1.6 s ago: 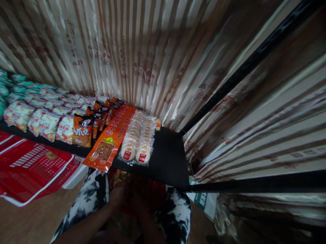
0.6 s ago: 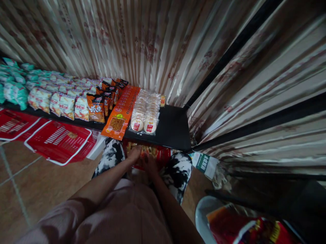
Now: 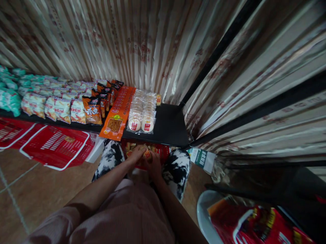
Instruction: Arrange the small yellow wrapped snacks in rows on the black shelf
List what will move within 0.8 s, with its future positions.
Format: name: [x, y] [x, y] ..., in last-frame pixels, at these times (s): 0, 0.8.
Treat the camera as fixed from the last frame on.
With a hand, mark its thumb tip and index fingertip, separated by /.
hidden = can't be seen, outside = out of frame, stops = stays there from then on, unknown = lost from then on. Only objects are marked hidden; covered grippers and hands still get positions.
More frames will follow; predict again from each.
small yellow wrapped snack: [148, 155] [166, 143]
left hand: [145, 148]/[146, 149] [162, 143]/[162, 137]
right hand: [145, 157]/[149, 151] [165, 147]/[165, 143]

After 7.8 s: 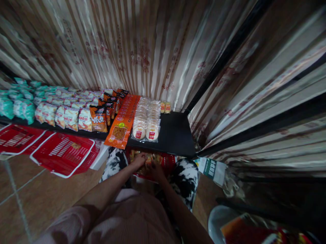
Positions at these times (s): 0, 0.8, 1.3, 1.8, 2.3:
small yellow wrapped snack: [149, 161] [162, 160] [172, 153] [176, 140] [178, 130]
left hand: [146, 157]/[147, 157] [158, 160]/[161, 158] [169, 151]/[170, 145] [171, 143]/[172, 137] [176, 135]/[175, 133]
right hand: [148, 164]/[147, 163] [158, 167]/[158, 165] [168, 158]/[171, 155] [174, 143]/[179, 138] [178, 135]/[180, 130]

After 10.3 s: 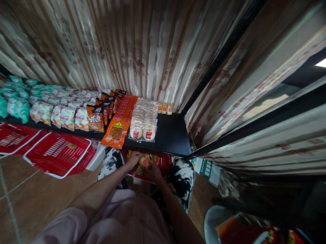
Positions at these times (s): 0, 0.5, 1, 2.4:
small yellow wrapped snack: [145, 163] [153, 164] [162, 161] [176, 135]
left hand: [141, 156]/[142, 158] [150, 156]/[148, 158] [158, 156]/[157, 157] [171, 140]/[173, 139]
right hand: [144, 168]/[145, 164] [153, 169]/[152, 164] unknown

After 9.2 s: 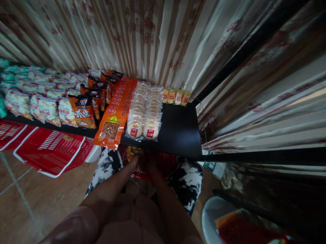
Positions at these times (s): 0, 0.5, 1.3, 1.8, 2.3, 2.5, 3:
small yellow wrapped snack: hidden hidden [146, 160] [150, 163] [157, 165] [159, 163] [169, 155]

